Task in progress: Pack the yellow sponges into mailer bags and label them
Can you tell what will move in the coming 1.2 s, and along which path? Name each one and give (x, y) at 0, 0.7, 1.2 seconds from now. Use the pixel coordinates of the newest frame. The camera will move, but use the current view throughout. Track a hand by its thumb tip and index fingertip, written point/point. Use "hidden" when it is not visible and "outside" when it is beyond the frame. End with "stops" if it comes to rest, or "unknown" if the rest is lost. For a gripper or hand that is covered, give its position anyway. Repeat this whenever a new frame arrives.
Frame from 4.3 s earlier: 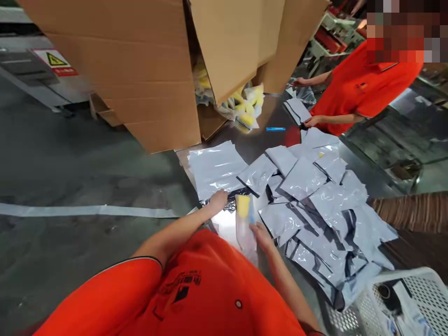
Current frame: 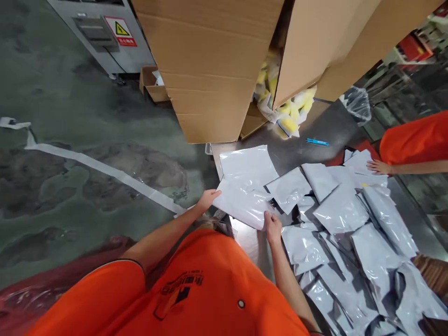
right hand: (266, 212)/(266, 219) (263, 194)/(265, 191) (247, 185)/(248, 179)

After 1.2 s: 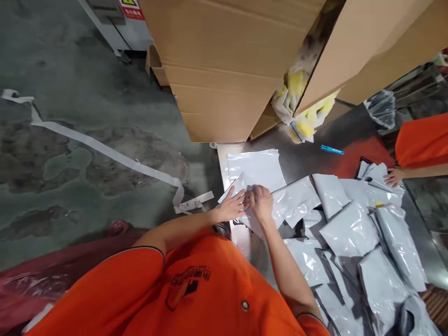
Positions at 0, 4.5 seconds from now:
grey mailer bag: (246, 205) (301, 188)
left hand: (244, 213)/(250, 204) (261, 236)/(264, 226)
right hand: (252, 194)/(253, 187) (260, 216)/(249, 214)

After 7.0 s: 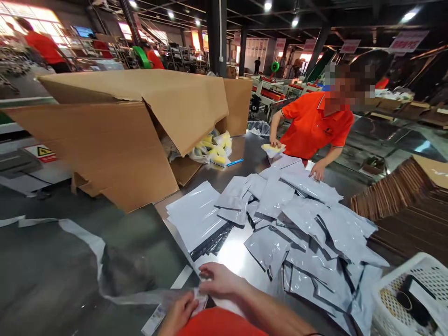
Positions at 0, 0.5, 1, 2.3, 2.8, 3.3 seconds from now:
strip of shipping labels: (196, 299) (165, 299) (158, 259) (171, 212) (172, 219) (178, 219)
blue utility knife: (234, 162) (234, 162) (234, 162) (234, 162) (233, 162) (220, 159)
left hand: (200, 298)/(190, 309) (161, 289)/(163, 296) (164, 245)/(165, 225) (174, 205)/(166, 209) (175, 213)/(162, 219) (177, 215)/(167, 219)
right hand: (200, 290)/(197, 270) (166, 291)/(171, 281) (171, 237)/(171, 239) (222, 174)/(227, 168) (229, 164)/(231, 162) (219, 166)/(220, 163)

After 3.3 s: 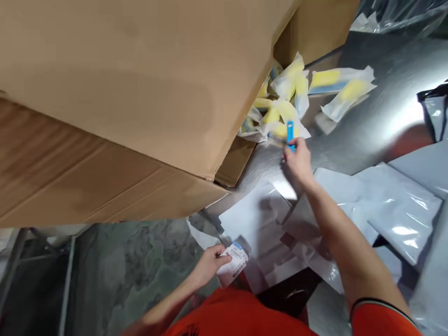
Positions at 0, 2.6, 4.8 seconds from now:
grey mailer bag: (311, 215) (266, 230) (257, 232)
strip of shipping labels: (232, 263) outside hidden
blue utility knife: (290, 135) (254, 177) (254, 177)
left hand: (231, 258)/(219, 261) (218, 333)/(220, 327) unknown
right hand: (289, 151)/(289, 144) (257, 268)/(262, 255) unknown

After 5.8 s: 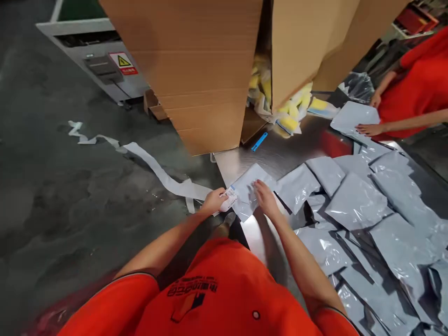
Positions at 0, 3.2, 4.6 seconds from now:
grey mailer bag: (298, 187) (301, 179) (262, 198)
strip of shipping labels: (227, 198) (231, 211) hidden
left hand: (225, 197)/(223, 199) (230, 215)/(227, 219) unknown

